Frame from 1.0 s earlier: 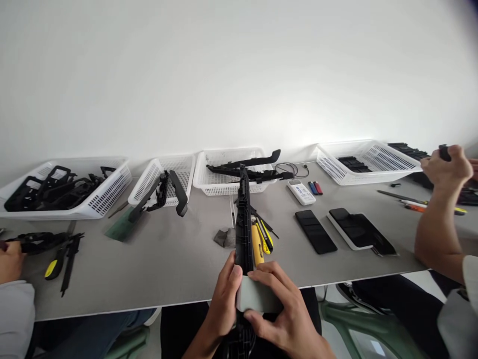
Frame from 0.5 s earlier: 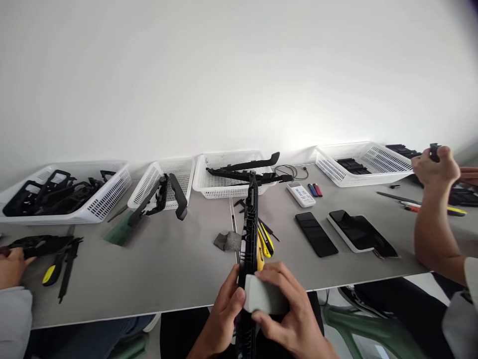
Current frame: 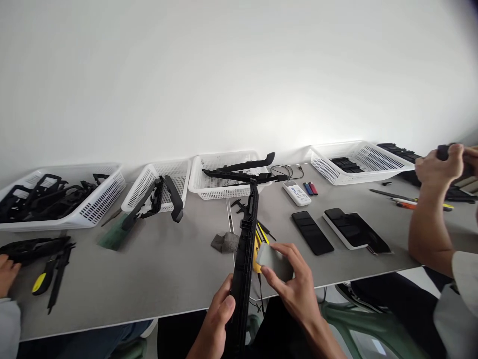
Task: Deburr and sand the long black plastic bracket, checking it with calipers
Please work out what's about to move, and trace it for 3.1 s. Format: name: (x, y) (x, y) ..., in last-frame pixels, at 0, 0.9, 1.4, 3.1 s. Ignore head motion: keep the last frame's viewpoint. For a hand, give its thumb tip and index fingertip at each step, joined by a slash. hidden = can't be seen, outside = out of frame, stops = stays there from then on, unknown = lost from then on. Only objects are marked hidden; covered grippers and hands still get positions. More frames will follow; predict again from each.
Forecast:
long black plastic bracket: (243, 267) (247, 262) (240, 263) (234, 263)
grey and white sanding sponge: (274, 262) (257, 272) (269, 262) (247, 308)
left hand: (233, 292)/(250, 276) (241, 294)/(249, 272) (238, 294)/(248, 273) (222, 284)/(229, 265)
right hand: (263, 271)/(267, 257) (261, 278)/(253, 271) (267, 271)/(260, 257) (259, 310)/(239, 302)

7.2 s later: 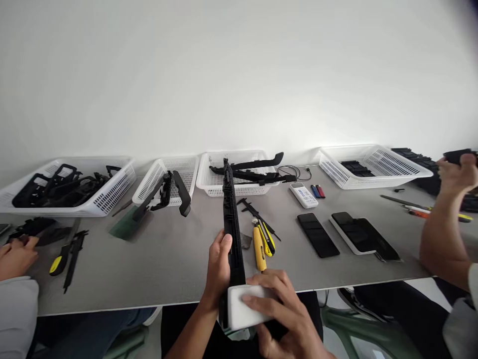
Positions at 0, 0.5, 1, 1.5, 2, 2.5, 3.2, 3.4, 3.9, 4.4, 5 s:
long black plastic bracket: (233, 244) (215, 219) (187, 213) (191, 213) (238, 239) (238, 242) (237, 250) (232, 252) (250, 252) (251, 258) (248, 261)
grey and white sanding sponge: (249, 306) (249, 309) (259, 299) (256, 291) (256, 265) (251, 271) (253, 291) (255, 286) (257, 276) (268, 265) hidden
left hand: (229, 232)/(234, 234) (217, 231)/(224, 228) (203, 240)/(209, 234) (211, 255)/(212, 245) (237, 274)/(237, 255) (241, 270)/(245, 252) (230, 264)/(234, 248) (228, 265)/(233, 250) (244, 279)/(255, 263) (246, 290)/(260, 272) (241, 269)/(251, 255)
right hand: (259, 316)/(243, 302) (257, 328)/(244, 307) (259, 314)/(254, 293) (261, 302)/(256, 287) (253, 282)/(257, 264) (244, 289)/(253, 272) (268, 299)/(247, 273) (265, 300)/(245, 271) (269, 273)/(259, 258) (272, 251)/(275, 257) (261, 262)/(252, 257)

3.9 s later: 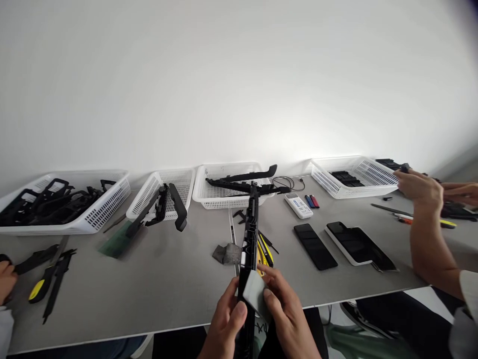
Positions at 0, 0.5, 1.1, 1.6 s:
long black plastic bracket: (249, 267) (250, 273) (247, 277) (222, 274)
grey and white sanding sponge: (256, 293) (267, 280) hidden hidden
left hand: (243, 297)/(254, 279) (245, 309)/(259, 288) (240, 286)/(250, 270) (219, 273)/(222, 266)
right hand: (269, 289)/(258, 273) (270, 266)/(274, 271) (260, 277)/(251, 273) (273, 326)/(263, 340)

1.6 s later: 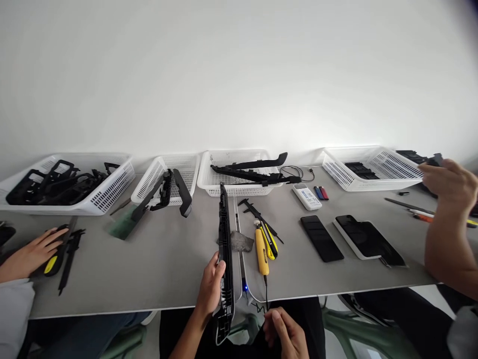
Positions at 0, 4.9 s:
long black plastic bracket: (225, 261) (213, 243)
left hand: (222, 260)/(225, 253) (188, 293)/(196, 309)
right hand: (274, 312)/(263, 324) (232, 298)/(220, 290)

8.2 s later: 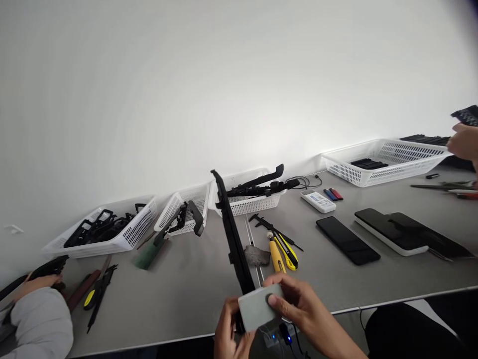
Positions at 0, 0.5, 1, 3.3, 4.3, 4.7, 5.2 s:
long black plastic bracket: (240, 265) (252, 258) (256, 255) hidden (233, 246) (230, 246) (231, 249)
grey and white sanding sponge: (260, 306) (265, 245) (268, 219) (272, 198) (252, 291) stops
worn grey sandpaper piece: (255, 256) (255, 256) (255, 256) (255, 256) (251, 245) (256, 264) (256, 264)
right hand: (272, 284)/(266, 280) (273, 236)/(270, 236) (275, 215)/(276, 215) (286, 206)/(285, 204) (261, 246)/(261, 251) (271, 256)/(264, 249) (275, 267)/(271, 256)

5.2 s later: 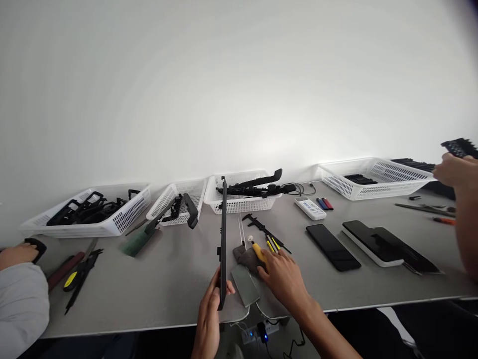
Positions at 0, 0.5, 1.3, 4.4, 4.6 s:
long black plastic bracket: (223, 244) (204, 244) (223, 238) (256, 275) (249, 275)
yellow rotary tool: (261, 255) (270, 249) (246, 297) (269, 242) (257, 255)
left hand: (215, 286)/(222, 269) (183, 285)/(194, 308) (211, 274)/(223, 296) (244, 338)/(236, 295) (229, 274)/(227, 249)
right hand: (263, 266)/(260, 255) (273, 252)/(271, 251) (265, 330)/(245, 289) (250, 254)/(258, 259) (240, 271)/(245, 264)

